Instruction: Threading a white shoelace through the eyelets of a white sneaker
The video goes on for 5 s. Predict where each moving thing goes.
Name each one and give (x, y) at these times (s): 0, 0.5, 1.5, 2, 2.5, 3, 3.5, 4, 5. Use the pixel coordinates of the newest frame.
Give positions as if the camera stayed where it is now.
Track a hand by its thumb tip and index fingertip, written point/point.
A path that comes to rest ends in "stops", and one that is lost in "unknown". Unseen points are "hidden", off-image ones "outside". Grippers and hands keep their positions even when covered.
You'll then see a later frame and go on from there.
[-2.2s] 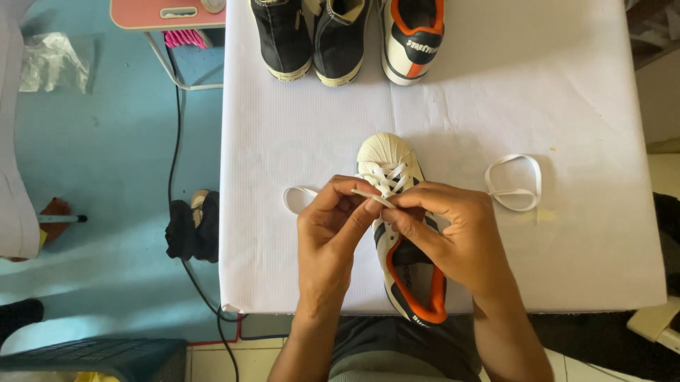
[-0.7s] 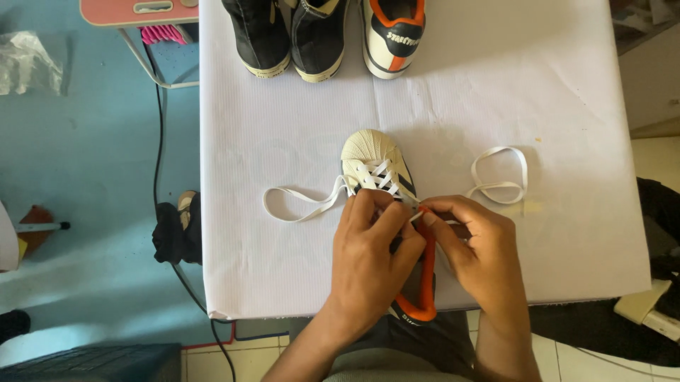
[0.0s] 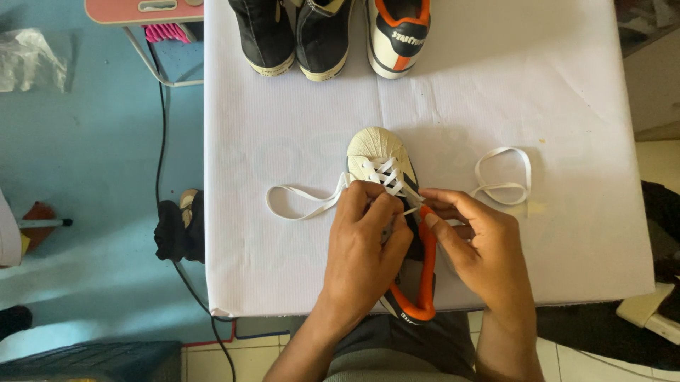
white shoelace: (397, 191) (401, 194) (414, 208) (402, 206) (417, 206) (404, 207) (422, 207) (415, 206) (402, 204)
left hand: (397, 215)/(400, 212) (403, 212)/(405, 212) (377, 247)/(356, 228) (379, 248)/(358, 229) (377, 250)/(355, 227) (376, 249)/(357, 225) (374, 249)/(357, 224) (349, 228)/(356, 186) (364, 206)/(358, 199)
right hand: (427, 217)/(420, 196) (431, 214)/(419, 204) (587, 195)/(587, 196) (416, 209)/(417, 208) (551, 196)/(556, 198) (421, 207)/(412, 204) (534, 208)/(527, 210) (455, 212)/(450, 176) (422, 208)/(419, 208)

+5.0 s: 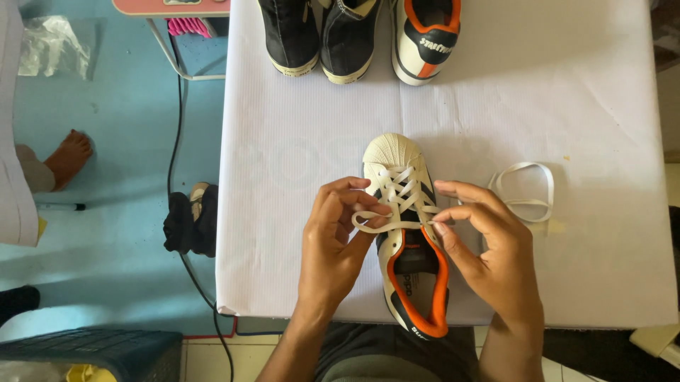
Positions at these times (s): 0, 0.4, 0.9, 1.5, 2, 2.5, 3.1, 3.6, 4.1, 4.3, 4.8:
left hand: (381, 216)/(375, 208) (373, 217)/(381, 207) (382, 222)/(387, 210) (397, 221)/(400, 217) (399, 219)/(403, 217) (409, 221)/(406, 221) (379, 227)/(383, 215) (385, 217)/(390, 218) (410, 229)/(412, 217) (411, 230)/(411, 215) (405, 218)/(402, 225)
right hand: (441, 222)/(437, 222) (443, 223)/(439, 223) (488, 215)/(483, 220) (439, 220)/(432, 211) (461, 218)/(454, 229) (469, 221)/(468, 241) (437, 226)/(430, 220) (451, 212)/(448, 231) (436, 221)/(434, 216) (441, 219)/(440, 223) (449, 223)/(448, 235)

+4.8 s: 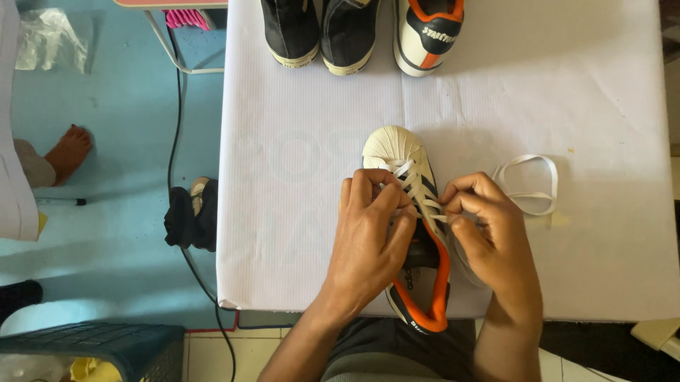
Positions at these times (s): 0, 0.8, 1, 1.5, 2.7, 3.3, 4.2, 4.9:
left hand: (407, 211)/(404, 218) (421, 231)/(384, 199) (410, 242)/(389, 219) (387, 215)/(403, 201) (388, 213)/(390, 209) (393, 220)/(406, 214) (412, 256)/(391, 219) (410, 250)/(396, 217)
right hand: (451, 216)/(450, 228) (442, 202)/(450, 230) (454, 208)/(458, 236) (446, 216)/(444, 217) (435, 219)/(438, 218) (438, 220)/(442, 226) (454, 219)/(454, 229) (447, 217)/(449, 223)

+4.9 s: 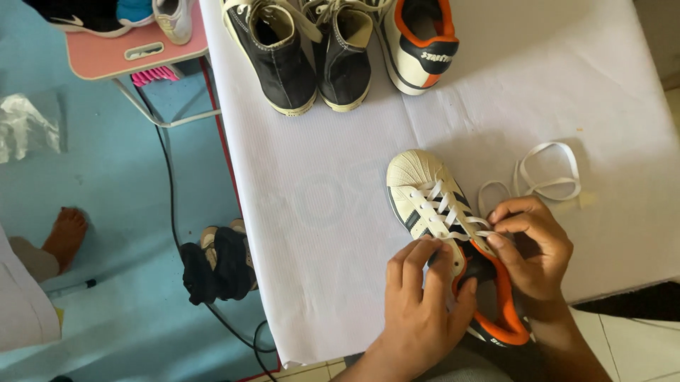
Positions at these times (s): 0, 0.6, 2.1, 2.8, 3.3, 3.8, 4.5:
white shoelace: (465, 225) (480, 236) (476, 223) (472, 225) (471, 227) stops
white sneaker with black stripes and orange lining: (455, 246) (468, 254) (463, 247) (464, 250) (461, 252) (457, 256) (456, 258)
left hand: (473, 278)/(450, 249) (452, 255)/(455, 234) (468, 237)/(461, 243) (476, 272)/(433, 236) (474, 269)/(428, 245) (469, 275)/(426, 246) (467, 276)/(426, 250)
right hand: (492, 232)/(493, 236) (493, 242)/(502, 216) (484, 227)/(491, 241) (498, 232)/(503, 245) (496, 243)/(505, 257) (495, 242)/(495, 252) (457, 241)/(458, 237)

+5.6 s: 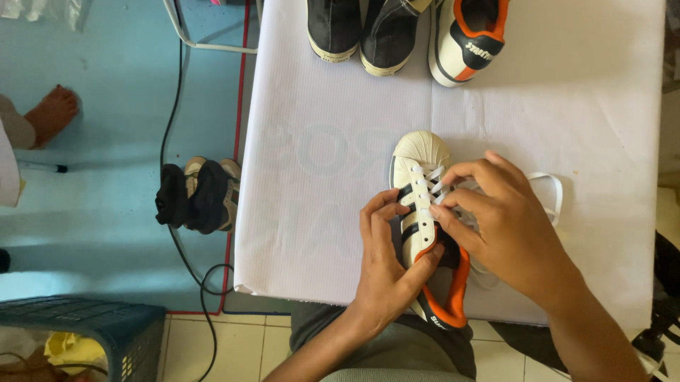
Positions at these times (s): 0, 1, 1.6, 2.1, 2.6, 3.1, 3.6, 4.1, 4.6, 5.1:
white shoelace: (440, 202) (454, 210) (454, 214) (454, 214) (456, 213) (456, 215) (457, 218) (454, 218) (464, 217) (458, 217)
left hand: (436, 249)/(407, 211) (430, 246)/(409, 213) (436, 245)/(412, 212) (436, 245)/(412, 213) (435, 247)/(412, 214) (433, 248)/(413, 213) (438, 248)/(415, 214) (438, 248)/(415, 214) (438, 248)/(421, 214) (438, 247)/(421, 213)
right hand: (437, 208)/(445, 206) (478, 199)/(478, 196) (469, 209)/(460, 233) (458, 227)/(460, 237) (462, 221)/(458, 218) (467, 224)/(475, 230) (481, 189)/(470, 245) (458, 229)/(469, 241) (483, 231)/(492, 245) (468, 223)/(474, 227)

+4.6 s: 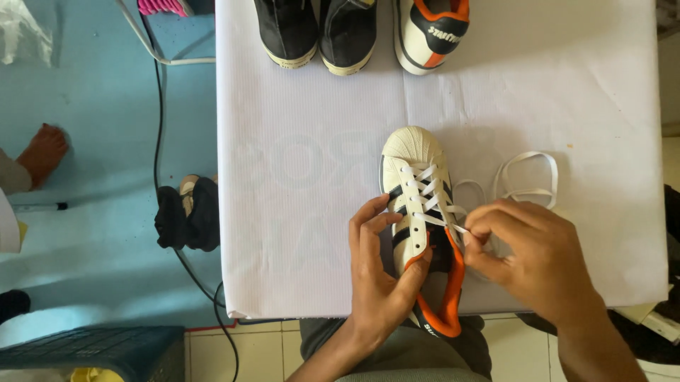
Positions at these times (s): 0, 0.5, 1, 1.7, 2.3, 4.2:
white shoelace: (448, 216) (446, 214) (451, 213) (451, 210) (485, 195) (521, 225)
left hand: (423, 254)/(401, 221) (424, 252)/(400, 219) (413, 251)/(408, 246) (415, 253)/(407, 250) (412, 253)/(406, 250) (492, 276)/(498, 258)
right hand: (470, 228)/(481, 243) (456, 220)/(463, 223) (460, 224)/(470, 241) (482, 193)/(478, 208) (664, 137)/(649, 166) outside

